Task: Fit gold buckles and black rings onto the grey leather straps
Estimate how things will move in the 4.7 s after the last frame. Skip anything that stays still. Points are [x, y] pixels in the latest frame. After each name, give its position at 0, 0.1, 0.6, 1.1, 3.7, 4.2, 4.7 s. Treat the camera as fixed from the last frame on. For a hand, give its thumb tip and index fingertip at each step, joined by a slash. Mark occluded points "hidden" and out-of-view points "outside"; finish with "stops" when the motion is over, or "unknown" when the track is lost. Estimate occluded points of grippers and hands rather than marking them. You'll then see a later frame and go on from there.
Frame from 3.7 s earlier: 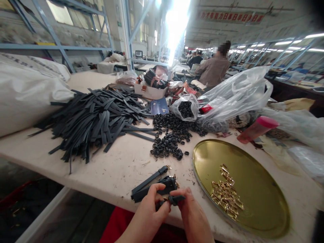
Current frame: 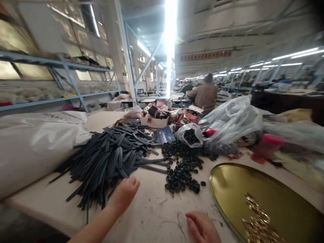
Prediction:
grey leather strap: hidden [137, 190] [146, 218] outside hidden hidden outside
pile of gold buckles: [259, 224] [259, 224] [259, 224] [259, 224] [263, 234] [242, 211] [241, 221]
left hand: [134, 188]/[138, 189] [152, 202]/[155, 204] [163, 215]/[168, 218] outside/[191, 240] unknown
right hand: [189, 221]/[187, 218] [190, 221]/[187, 218] [206, 196]/[199, 190] [202, 196]/[199, 194] outside/[262, 220] [236, 200]/[232, 196] [234, 209]/[236, 214]

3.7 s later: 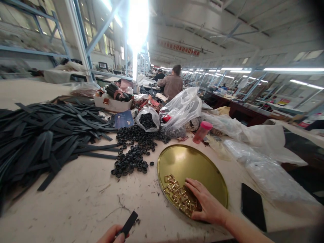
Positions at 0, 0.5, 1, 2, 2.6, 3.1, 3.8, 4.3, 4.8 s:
grey leather strap: hidden hidden [132, 228] [128, 236] [135, 233] outside [124, 219] [124, 213] [124, 227]
gold buckle: hidden hidden [165, 179] [135, 227] [128, 235] outside hidden hidden hidden
small black ring: [152, 163] [152, 163] [152, 163] [152, 163] [152, 163] [152, 163] [152, 163] [150, 166] [132, 220]
pile of gold buckles: [181, 195] [169, 182] [165, 192] stops
right hand: [192, 217]/[185, 185] [171, 174]/[169, 171] [167, 182]/[167, 185] [134, 220]/[139, 228] [138, 227]/[136, 237] outside [150, 173]/[149, 176] [151, 166]/[149, 168] [128, 220]/[132, 216]

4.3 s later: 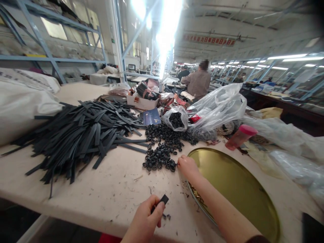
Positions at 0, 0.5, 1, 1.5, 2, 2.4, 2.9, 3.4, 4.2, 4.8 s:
grey leather strap: [160, 203] [163, 214] [161, 222] [158, 225] [153, 241] outside outside outside outside [137, 211]
small black ring: hidden hidden hidden hidden hidden hidden outside outside outside [153, 205]
gold buckle: hidden hidden hidden [152, 222] [160, 233] outside [169, 242] [169, 242] outside hidden
small black ring: [178, 164] [169, 211] [166, 217] [161, 225] [165, 241] outside outside outside outside [162, 226]
left hand: [163, 203]/[161, 213] [167, 217]/[169, 227] [161, 223]/[163, 225] [156, 229]/[159, 215] [163, 242]/[160, 228] outside outside outside outside [138, 170]/[139, 169]
right hand: [180, 165]/[179, 166] [169, 211]/[169, 208] [166, 223]/[163, 226] [167, 220]/[163, 234] [166, 238]/[162, 240] outside outside [169, 240]/outside outside [156, 198]/[154, 198]

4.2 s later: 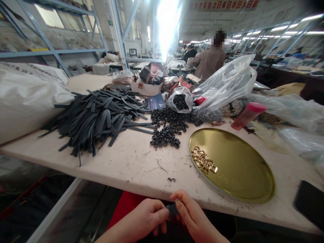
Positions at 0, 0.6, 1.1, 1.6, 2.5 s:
grey leather strap: [171, 211] [146, 175] stops
grey leather strap: hidden [139, 128] [133, 142] [135, 150] [158, 174]
small black ring: [172, 211] [159, 172] stops
gold buckle: [178, 203] hidden hidden [168, 169] [168, 169]
small black ring: [175, 209] [167, 185] [162, 172] stops
small black ring: hidden hidden hidden [164, 148] [166, 170]
left hand: [169, 211]/[169, 224] [144, 145]/[145, 146] [141, 143]/[141, 144] [141, 141]/[139, 143] [157, 180]/[159, 185]
right hand: [176, 200]/[170, 202] [161, 165]/[160, 166] [164, 164]/[162, 165] [166, 148]/[165, 149] [167, 167]/[165, 167]

